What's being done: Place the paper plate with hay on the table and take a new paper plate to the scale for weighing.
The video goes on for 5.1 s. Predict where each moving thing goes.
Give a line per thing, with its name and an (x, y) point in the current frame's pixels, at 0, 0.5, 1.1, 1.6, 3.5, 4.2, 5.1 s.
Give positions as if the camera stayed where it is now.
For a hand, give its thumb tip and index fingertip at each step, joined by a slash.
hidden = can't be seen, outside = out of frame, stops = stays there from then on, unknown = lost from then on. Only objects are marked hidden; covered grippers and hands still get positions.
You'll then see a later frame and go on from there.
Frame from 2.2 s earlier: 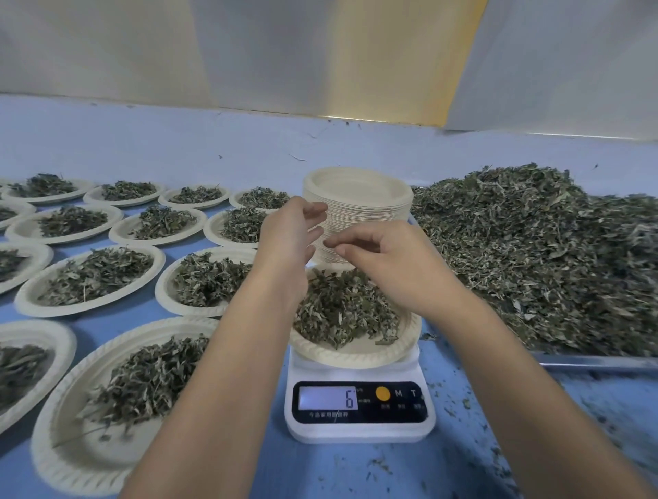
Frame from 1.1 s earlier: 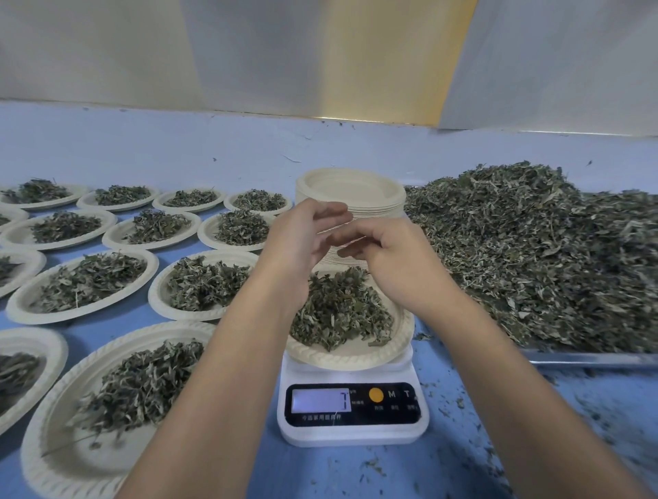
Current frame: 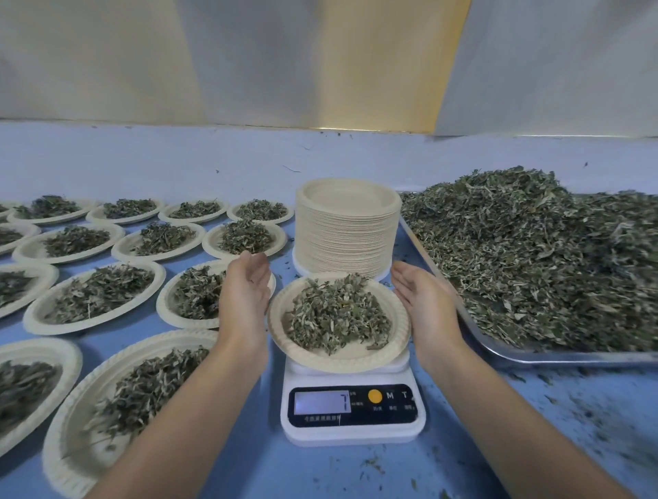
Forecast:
paper plate with hay: (338, 322) (338, 321) (281, 285) (99, 235) outside hidden hidden
left hand: (250, 254)/(267, 248) (254, 258)/(270, 254) (228, 275)/(231, 263) (58, 237)/(58, 248) outside (155, 204)/(172, 198) (272, 213)/(287, 202)
right hand: (401, 273)/(391, 259) (396, 274)/(385, 258) (348, 271)/(339, 216) (195, 214)/(188, 176) outside (212, 181)/(201, 185) (341, 212)/(322, 197)

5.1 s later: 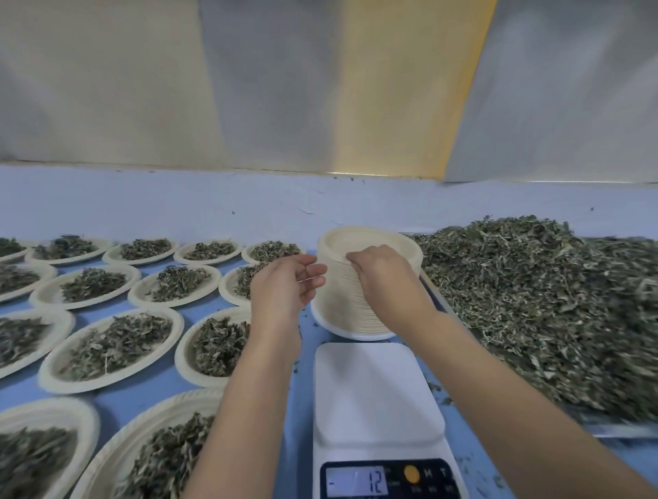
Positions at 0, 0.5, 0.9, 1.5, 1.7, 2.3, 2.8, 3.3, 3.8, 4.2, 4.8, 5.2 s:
paper plate: (370, 245) (344, 234) (379, 270) (379, 359) (374, 378) (370, 385) (376, 384) stops
left hand: (300, 269)/(315, 258) (314, 248)/(329, 264) (324, 272)/(327, 280) (310, 324)/(311, 326) (312, 333)/(302, 346) (306, 334)/(295, 354) (381, 307)/(385, 323) (489, 294)/(500, 313) (495, 297)/(508, 315) (483, 284)/(501, 303) (467, 278)/(485, 294) (470, 286)/(487, 305)
right hand: (365, 265)/(345, 249) (348, 279)/(332, 262) (430, 257)/(445, 220) (432, 307)/(442, 335) (428, 323)/(450, 346) (427, 329)/(449, 351) (481, 314)/(467, 301) (485, 333)/(513, 321) (516, 367)/(515, 400) (484, 316)/(467, 317) (487, 296)/(485, 288) (457, 318)/(455, 310)

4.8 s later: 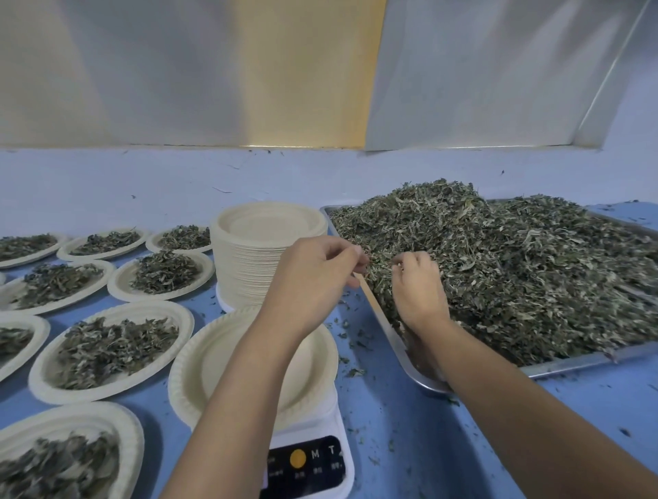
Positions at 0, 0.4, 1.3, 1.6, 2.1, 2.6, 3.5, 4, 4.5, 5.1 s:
handful of hay: hidden hidden (413, 275) (401, 236) (223, 287) (206, 372) (210, 389) stops
small tuft of hay: hidden hidden hidden hidden hidden hidden (219, 253) (226, 297) (216, 296) (207, 302)
left hand: (355, 244)/(372, 259) (359, 252)/(376, 270) (324, 244)/(343, 257) (291, 246)/(310, 254) (212, 252)/(239, 267) (185, 248)/(216, 261) (234, 253)/(268, 257) (219, 270)/(241, 263) (213, 274)/(235, 264) (201, 280)/(219, 265)
right hand: (397, 261)/(397, 254) (372, 286)/(373, 279) (423, 244)/(414, 252) (406, 211)/(388, 211) (264, 227)/(239, 239) (212, 304)/(211, 324) (221, 255)/(207, 254) (242, 246)/(220, 243) (258, 243)/(236, 242) (226, 345)/(236, 325)

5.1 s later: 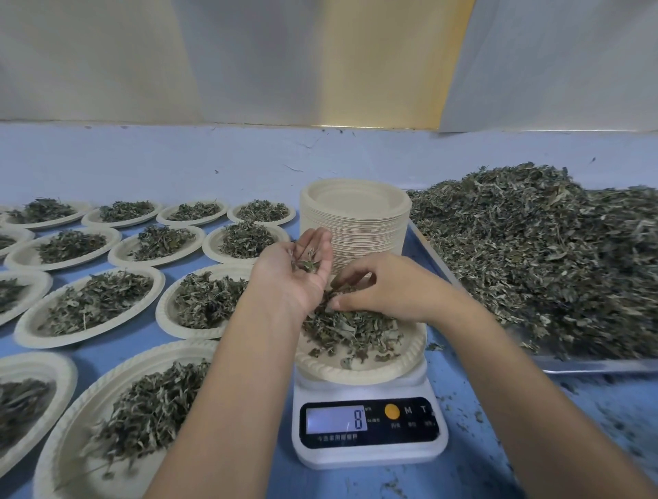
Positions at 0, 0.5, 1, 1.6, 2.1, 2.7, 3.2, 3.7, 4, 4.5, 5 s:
small tuft of hay: (306, 264) (304, 266) (343, 256) (338, 262) (329, 253) (301, 255) (322, 259) (329, 256) (319, 250) (306, 254) (308, 254)
left hand: (300, 244)/(321, 230) (294, 243)/(319, 236) (333, 245)/(364, 231) (336, 242)/(355, 232) (315, 239)/(332, 237) (290, 239)/(306, 234) (322, 241)/(342, 233) (321, 236)/(338, 236) (303, 236)/(319, 232) stops
right hand: (324, 304)/(328, 288) (344, 267)/(340, 261) (338, 233)/(336, 222) (332, 253)/(320, 242) (346, 229)/(338, 219) (356, 259)/(349, 256) (321, 250)/(323, 231) (330, 260)/(325, 252) (336, 243)/(338, 236) (348, 245)/(349, 243) (344, 254)/(345, 250)

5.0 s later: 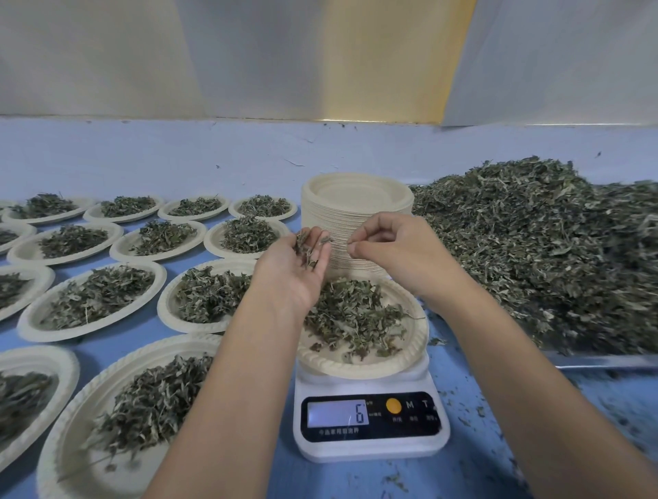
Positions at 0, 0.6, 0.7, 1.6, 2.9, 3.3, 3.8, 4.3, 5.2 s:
paper plate: (359, 325) (359, 325) (359, 325) (359, 325) (359, 325) (359, 325) (357, 322) (323, 297) (10, 220)
handful of hay: (353, 317) (353, 317) (353, 317) (353, 317) (353, 317) (353, 317) (353, 314) (318, 288) outside
small tuft of hay: (309, 248) (330, 252) (330, 252) (435, 245) hidden hidden hidden hidden hidden
left hand: (302, 231)/(317, 229) (333, 234)/(346, 225) (331, 234)/(346, 224) (431, 235)/(446, 215) (456, 225)/(474, 230) (309, 225)/(324, 209) (286, 265)/(293, 256) (267, 270)/(276, 247) outside
right hand: (345, 249)/(347, 244) (338, 241)/(338, 236) (338, 241)/(333, 235) (453, 219)/(442, 214) (461, 238)/(455, 219) (424, 263)/(417, 244) (414, 273)/(403, 250) (390, 253)/(383, 226) (105, 218)/(95, 217)

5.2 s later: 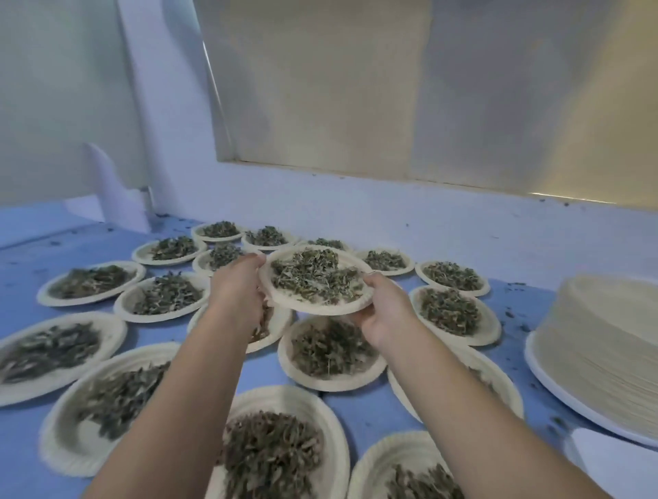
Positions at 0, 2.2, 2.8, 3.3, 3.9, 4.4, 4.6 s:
paper plate: (317, 279) outside hidden hidden hidden hidden hidden
paper plate: (622, 309) (622, 309) (622, 309) (646, 309) (632, 288) outside outside
handful of hay: (317, 275) outside hidden hidden hidden hidden hidden
left hand: (264, 259)/(265, 254) (67, 280)/(78, 278) (491, 286)/(508, 284) (564, 318)/(585, 314) (573, 313)/(589, 334) (617, 364)/(629, 381) (608, 373)/(590, 411)
right hand: (358, 279)/(352, 277) (210, 282)/(205, 280) (573, 300)/(558, 297) (647, 328)/(619, 323) (638, 384)/(631, 360) outside outside

